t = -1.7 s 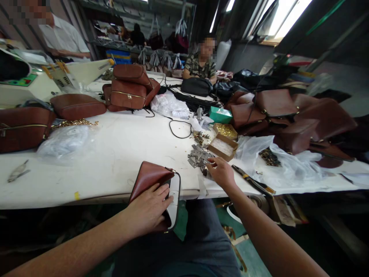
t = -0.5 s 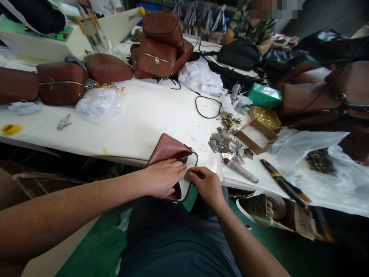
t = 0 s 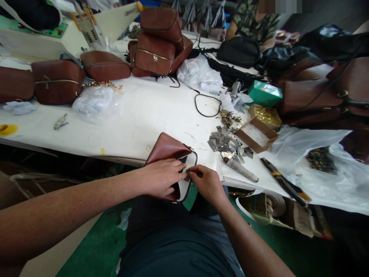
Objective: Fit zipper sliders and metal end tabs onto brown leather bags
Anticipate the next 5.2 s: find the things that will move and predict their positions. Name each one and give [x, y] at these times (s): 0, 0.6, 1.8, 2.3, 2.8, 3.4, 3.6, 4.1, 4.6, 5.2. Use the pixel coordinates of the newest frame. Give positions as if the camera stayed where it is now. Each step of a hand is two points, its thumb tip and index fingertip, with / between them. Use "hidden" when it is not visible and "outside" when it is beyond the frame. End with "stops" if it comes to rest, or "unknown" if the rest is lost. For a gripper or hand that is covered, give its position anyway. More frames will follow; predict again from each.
brown leather bag with pale lining: [171, 162] [171, 161] [171, 158] [169, 161] [168, 167] [213, 198] [213, 197] [210, 195] [208, 199] [205, 200]
cylindrical metal hand tool: [242, 170] [235, 164] [208, 167] [196, 170] [201, 192] [199, 164] [191, 158] [196, 138] [200, 160] [211, 162]
left hand: [175, 187]/[188, 176] [175, 188]/[187, 178] [176, 188]/[185, 176] [175, 189]/[186, 179] [181, 193]/[184, 180] [192, 197]/[190, 189] [195, 197]/[190, 182] [199, 190]/[188, 183] [199, 188]/[188, 183] [200, 187]/[187, 182]
right hand: [191, 172]/[188, 171] [230, 165]/[233, 158] [202, 156]/[203, 169] [190, 164]/[194, 174] [188, 191]/[191, 192] [203, 176]/[200, 175] [196, 169]/[193, 170] [179, 143]/[188, 147] [209, 141]/[207, 151] [208, 161]/[205, 168]

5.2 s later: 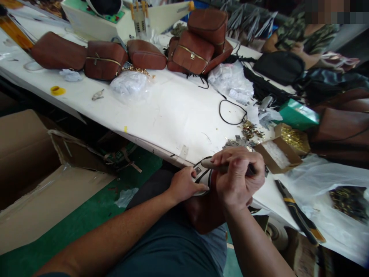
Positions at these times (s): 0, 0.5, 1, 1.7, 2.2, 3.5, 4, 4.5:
brown leather bag with pale lining: [206, 202] [214, 206] [192, 195] [199, 211] [200, 211] [190, 207] [192, 208] [196, 211]
cylindrical metal hand tool: [225, 165] [214, 171] [234, 162] [239, 163] stops
small metal backing plate: [198, 170] [197, 176] [195, 183] [207, 192] [208, 193] hidden hidden hidden
white tape strip: [242, 223] [242, 223] [242, 223] [251, 214] [249, 211] [246, 236] [247, 236] [245, 229]
left hand: [205, 188]/[194, 180] [202, 189]/[194, 182] [184, 190]/[184, 186] [191, 203]/[195, 196] [193, 204]/[197, 196] [200, 201]/[208, 182] [208, 191]/[208, 183] [214, 195]/[209, 195]
right hand: [226, 160]/[220, 166] [215, 162]/[210, 173] [231, 168]/[241, 159] [277, 222]/[267, 222] [274, 224]/[268, 227] [210, 191]/[211, 196] [213, 193]/[214, 198] [213, 198]/[212, 203]

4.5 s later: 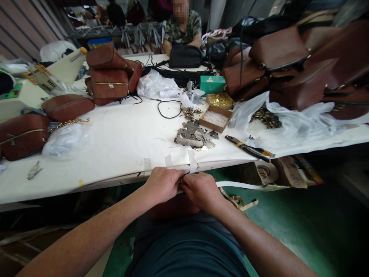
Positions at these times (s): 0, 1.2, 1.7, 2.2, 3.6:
brown leather bag with pale lining: [175, 203] [176, 201] [211, 173] hidden hidden
brown leather bag with front zipper: [23, 136] [23, 136] [23, 136] [23, 136] [17, 123]
white tape strip: [234, 185] [237, 168] hidden hidden hidden
left hand: [180, 181]/[178, 183] [174, 188]/[179, 186] unknown
right hand: [183, 183]/[186, 187] [234, 174]/[235, 169] [243, 157]/[235, 160] [207, 110]/[209, 112] [124, 119]/[128, 122]

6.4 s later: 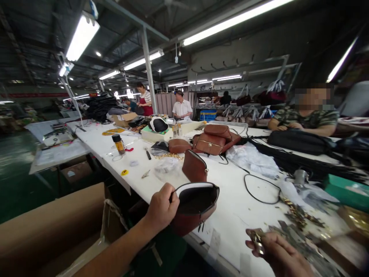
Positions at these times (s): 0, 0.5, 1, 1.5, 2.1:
brown leather bag with front zipper: [193, 208] [221, 207] stops
gold metal lock clasp: [257, 241] [265, 251] [243, 257] [237, 255] [245, 265]
left hand: [174, 193]/[175, 197] [226, 212]/[220, 218] [237, 256]/[236, 247] [233, 246]/[229, 242] [237, 255]/[238, 256]
right hand: [261, 232]/[260, 241] [278, 255]/[273, 257] [251, 261]/[246, 258] [243, 274]/[245, 252] [255, 275]/[248, 270]

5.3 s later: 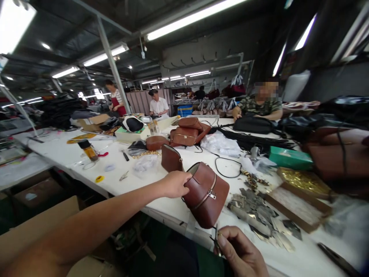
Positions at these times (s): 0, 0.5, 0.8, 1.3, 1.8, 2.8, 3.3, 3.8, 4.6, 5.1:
brown leather bag with front zipper: [206, 195] [208, 215] [209, 217] [207, 218] [207, 219] [206, 219] [207, 221] [207, 220] [202, 223] [191, 254]
gold metal lock clasp: [217, 242] [218, 214] [218, 210] [216, 210] [216, 211] [218, 216] [217, 215] [217, 214] [214, 215] [204, 245]
left hand: [186, 189]/[187, 187] [201, 202]/[198, 200] [204, 206]/[206, 206] [204, 210]/[213, 213] [206, 214]/[210, 211] [207, 214]/[208, 211] [209, 215]/[210, 214] [209, 215]/[208, 213] [210, 217]/[213, 215] [196, 240]/[202, 233]
right hand: [219, 233]/[219, 245] [222, 213]/[220, 216] [220, 209]/[220, 212] [218, 210]/[217, 215] [218, 210]/[219, 215] [218, 208]/[220, 213] [218, 207]/[219, 214] [217, 208]/[220, 214] [221, 216]/[219, 201] [203, 238]/[195, 232]

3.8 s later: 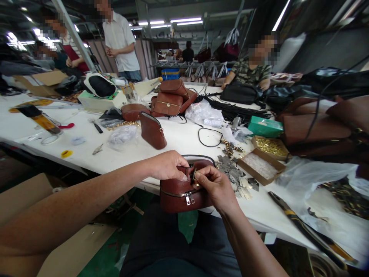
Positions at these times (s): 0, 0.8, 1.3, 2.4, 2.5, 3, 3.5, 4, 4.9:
brown leather bag with front zipper: [185, 185] [179, 188] [167, 214] [154, 230] [155, 230] [157, 228] [157, 228] [159, 233] [150, 210]
gold metal lock clasp: [195, 179] [192, 180] [179, 208] [160, 207] [161, 206] [160, 205] [160, 207] [160, 207] hidden
left hand: [187, 181]/[187, 179] [187, 182]/[191, 181] [170, 205]/[178, 198] [159, 213]/[166, 204] [160, 212]/[167, 204] [160, 211]/[168, 201] [160, 210]/[168, 200] [161, 211]/[168, 201] [150, 236]/[147, 234]
right hand: [196, 173]/[198, 179] [198, 181]/[198, 167] [177, 203]/[170, 198] [163, 207]/[163, 210] [163, 206]/[165, 209] [162, 204]/[163, 208] [162, 203]/[164, 214] [163, 204]/[164, 218] [161, 227]/[163, 223]

